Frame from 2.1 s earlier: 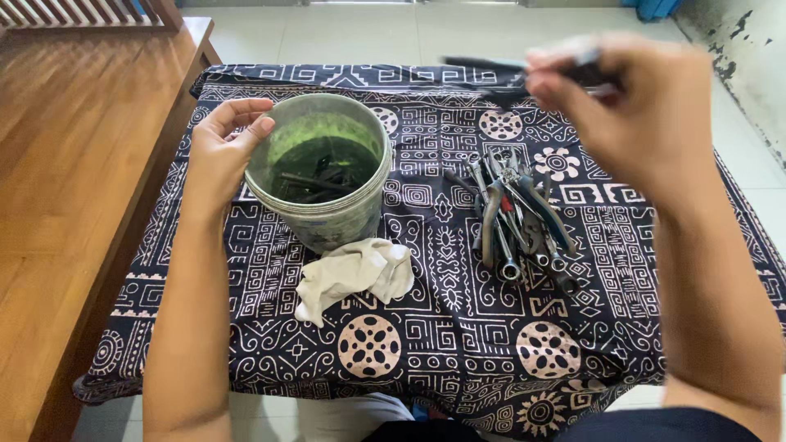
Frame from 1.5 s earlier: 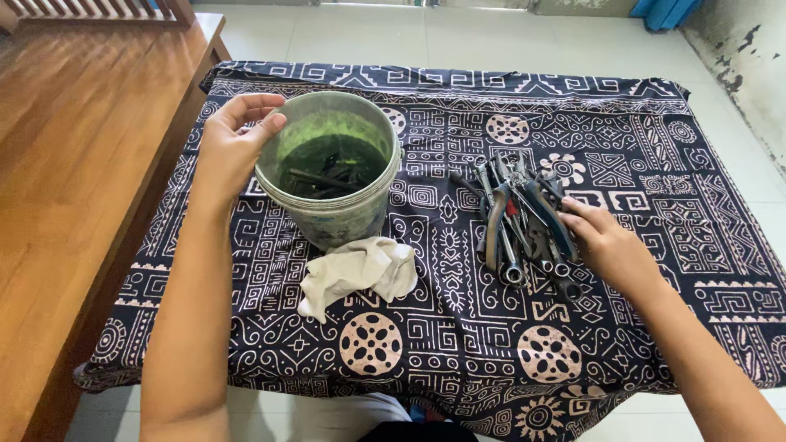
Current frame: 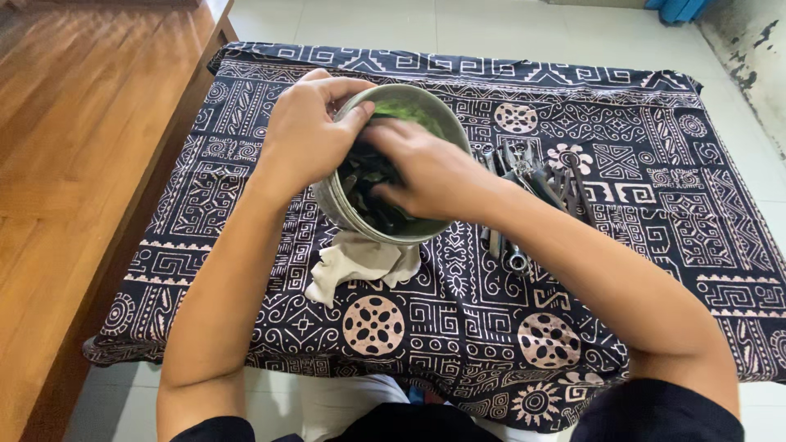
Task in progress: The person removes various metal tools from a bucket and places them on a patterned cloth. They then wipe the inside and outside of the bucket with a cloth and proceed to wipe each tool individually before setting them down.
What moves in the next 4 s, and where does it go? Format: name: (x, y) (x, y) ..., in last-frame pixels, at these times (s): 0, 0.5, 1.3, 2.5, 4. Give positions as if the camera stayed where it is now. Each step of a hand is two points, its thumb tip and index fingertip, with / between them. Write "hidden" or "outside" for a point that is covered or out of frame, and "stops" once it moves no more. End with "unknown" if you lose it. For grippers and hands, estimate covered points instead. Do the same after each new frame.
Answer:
green plastic bucket: (391, 166) (393, 160) (391, 166) (391, 165) (367, 158)
dark metal socket tool: hidden (376, 168) (421, 149) (548, 216) hidden
screwdriver with dark blue handle: hidden hidden (384, 204) (384, 204) (487, 146)
left hand: (368, 106)/(367, 87) (368, 105)/(369, 84) (364, 110)/(367, 91) (357, 110)/(360, 90) (320, 110)/(322, 91)
right hand: (381, 191)/(365, 130) (372, 195)/(362, 167) (411, 165)/(399, 153) (558, 232)/(531, 217) (483, 154)/(479, 125)

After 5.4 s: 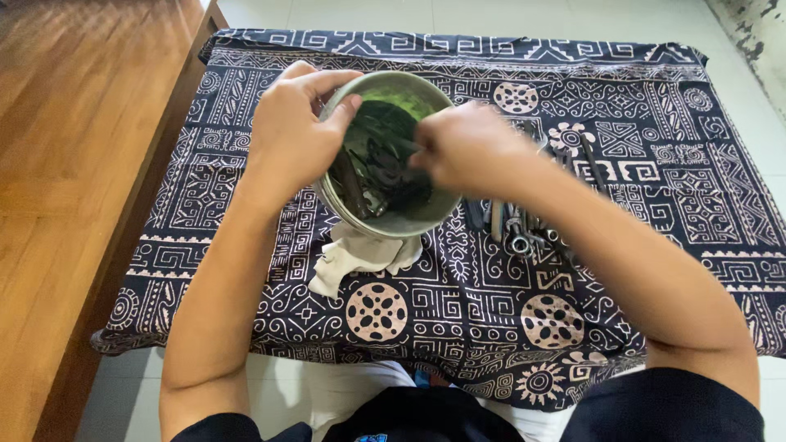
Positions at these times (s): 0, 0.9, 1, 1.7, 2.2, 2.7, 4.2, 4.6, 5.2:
green plastic bucket: (387, 155) (393, 165) (393, 167) (409, 175) (394, 160) (392, 163) (413, 174) (411, 175) (405, 172)
small silver open-end wrench: (405, 160) (483, 214) (477, 231) stops
screwdriver with amber handle: (350, 184) (350, 184) (350, 184) (374, 191) (419, 153) (495, 156) hidden hidden hidden
slim metal wrench: hidden hidden hidden hidden hidden hidden hidden (377, 194) (405, 146)
left hand: (356, 100)/(359, 75) (359, 112)/(361, 84) (360, 113)/(363, 86) (385, 122)/(387, 92) (361, 104)/(363, 79) (355, 110)/(360, 82) (388, 121)/(390, 92) (390, 123)/(393, 94) (382, 116)/(385, 92)
right hand: (424, 169)/(430, 162) (480, 189)/(501, 180) (487, 160)/(507, 160) (404, 177)/(384, 175) (461, 174)/(434, 112) (482, 191)/(504, 153) (363, 186)/(359, 180) (359, 187)/(359, 184) (428, 154)/(417, 143)

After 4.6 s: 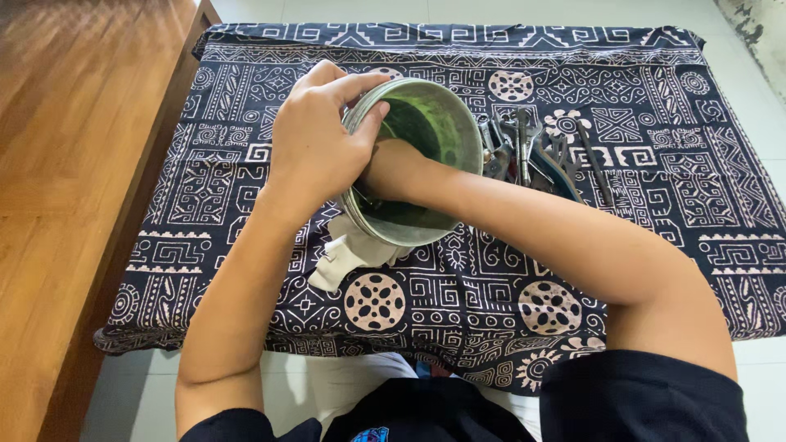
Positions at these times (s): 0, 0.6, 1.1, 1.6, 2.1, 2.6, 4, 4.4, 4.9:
green plastic bucket: (407, 162) (401, 160) (390, 152) (387, 153) (390, 162) (396, 161) (389, 155) (404, 152) (412, 156)
slim metal wrench: (375, 184) (401, 133) (559, 117) (527, 185) hidden hidden hidden hidden hidden
long tarnished metal bolt: (420, 183) (420, 183) (420, 183) (420, 183) (420, 183) (394, 193) (578, 194) stops
bunch of silver wrenches: (355, 188) (355, 188) (355, 188) (355, 188) (355, 188) (355, 188) (355, 188) (371, 171) (376, 178)
left hand: (384, 109)/(386, 79) (376, 102)/(378, 78) (351, 99)/(353, 70) (348, 100)/(352, 70) (358, 109)/(359, 78) (367, 107)/(368, 78) (359, 98)/(361, 73) (391, 95)/(392, 67) (407, 98)/(407, 70)
right hand: (356, 177)/(356, 174) (424, 141)/(412, 130) (585, 114)/(574, 108) (540, 189)/(535, 167) (468, 159)/(462, 140) (394, 191)/(403, 191) (563, 167)/(582, 166) (369, 172)/(378, 153) (341, 144)/(331, 107)

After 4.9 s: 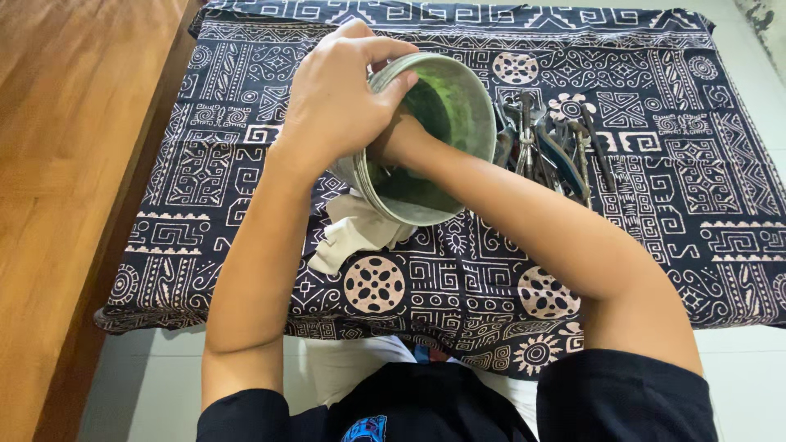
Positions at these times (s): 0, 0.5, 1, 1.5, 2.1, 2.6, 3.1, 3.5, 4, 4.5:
green plastic bucket: (415, 140) (401, 128) (408, 130) (421, 136) (434, 132) (372, 103) (354, 100) (351, 100) (378, 71) (414, 111)
white rag: (356, 232) (356, 232) (356, 232) (356, 232) (356, 232) (356, 232) (356, 232) (346, 233) (391, 194) (411, 150)
bunch of silver wrenches: (378, 162) (521, 82) (564, 158) (564, 164) (563, 174) stops
dark steel combination wrench: (381, 151) (381, 151) (381, 151) (381, 151) (427, 123) (481, 91) (523, 155) (549, 168) stops
left hand: (411, 79)/(411, 50) (390, 66)/(391, 39) (410, 76)/(418, 44) (441, 67)/(442, 49) (465, 62)/(458, 48) (355, 29)/(347, 19) (311, 40)/(315, 32) (294, 55)/(288, 43) (304, 41)/(302, 10) (375, 89)/(382, 31)
right hand: (342, 129)/(332, 90) (510, 90)/(505, 79) (552, 146)/(564, 133) (466, 174)/(483, 167) (398, 150)/(397, 146) (529, 121)/(535, 113) (531, 163)/(552, 157) (357, 254)/(341, 185) (409, 221)/(396, 185) (409, 128)/(414, 115)

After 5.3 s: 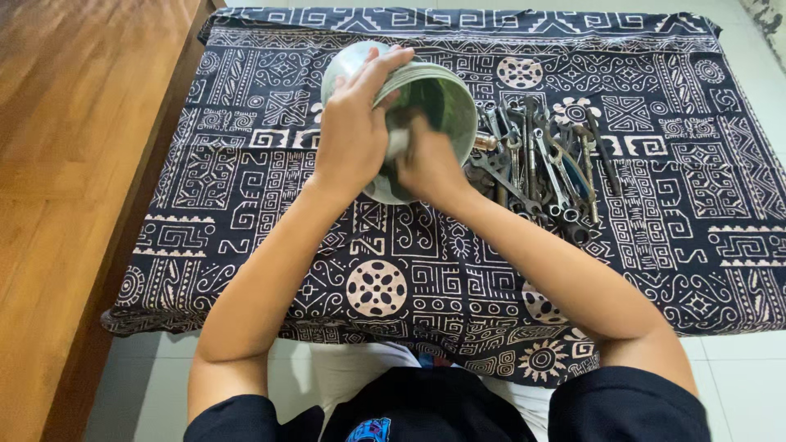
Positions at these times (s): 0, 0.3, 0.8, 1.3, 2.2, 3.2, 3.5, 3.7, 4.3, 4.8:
green plastic bucket: (402, 120) (405, 119) (418, 122) (417, 116) (417, 115) (419, 115) (422, 112) (419, 113) (416, 116) (412, 111)
white rag: (398, 141) hidden hidden hidden (451, 87) (422, 147) hidden hidden hidden hidden
left hand: (383, 96)/(410, 54) (379, 96)/(407, 51) (396, 97)/(429, 52) (418, 84)/(434, 45) (420, 69)/(434, 35) (451, 62)/(437, 39) (451, 58)/(437, 37) (446, 63)/(437, 40) (451, 69)/(441, 47) (435, 59)/(426, 37)
right hand: (400, 150)/(400, 118) (354, 108)/(355, 88) (387, 123)/(387, 104) (391, 115)/(389, 91) (458, 142)/(448, 111) (427, 151)/(416, 118) (380, 92)/(384, 69) (361, 126)/(356, 96) (385, 106)/(381, 76) (387, 96)/(377, 85)

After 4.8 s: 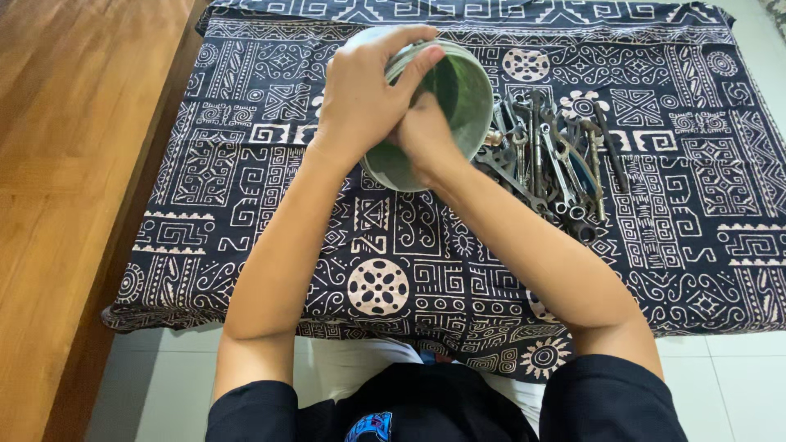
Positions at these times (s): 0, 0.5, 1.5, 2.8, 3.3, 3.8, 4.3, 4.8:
green plastic bucket: (414, 108) (414, 107) (410, 116) (420, 111) (415, 111) (414, 111) (414, 106) (404, 87)
white rag: hidden (392, 152) (470, 83) hidden hidden hidden (394, 149) (449, 82)
left hand: (439, 54)/(428, 31) (432, 48)/(422, 26) (447, 57)/(432, 36) (458, 70)/(447, 40) (447, 64)/(435, 35) (445, 63)/(432, 34) (443, 51)/(429, 24) (406, 98)/(398, 57)
right hand: (388, 92)/(378, 80) (394, 162)/(376, 117) (447, 139)/(431, 103) (373, 121)/(373, 92) (371, 115)/(371, 89) (367, 111)/(366, 87) (412, 159)/(385, 118) (480, 115)/(452, 69)

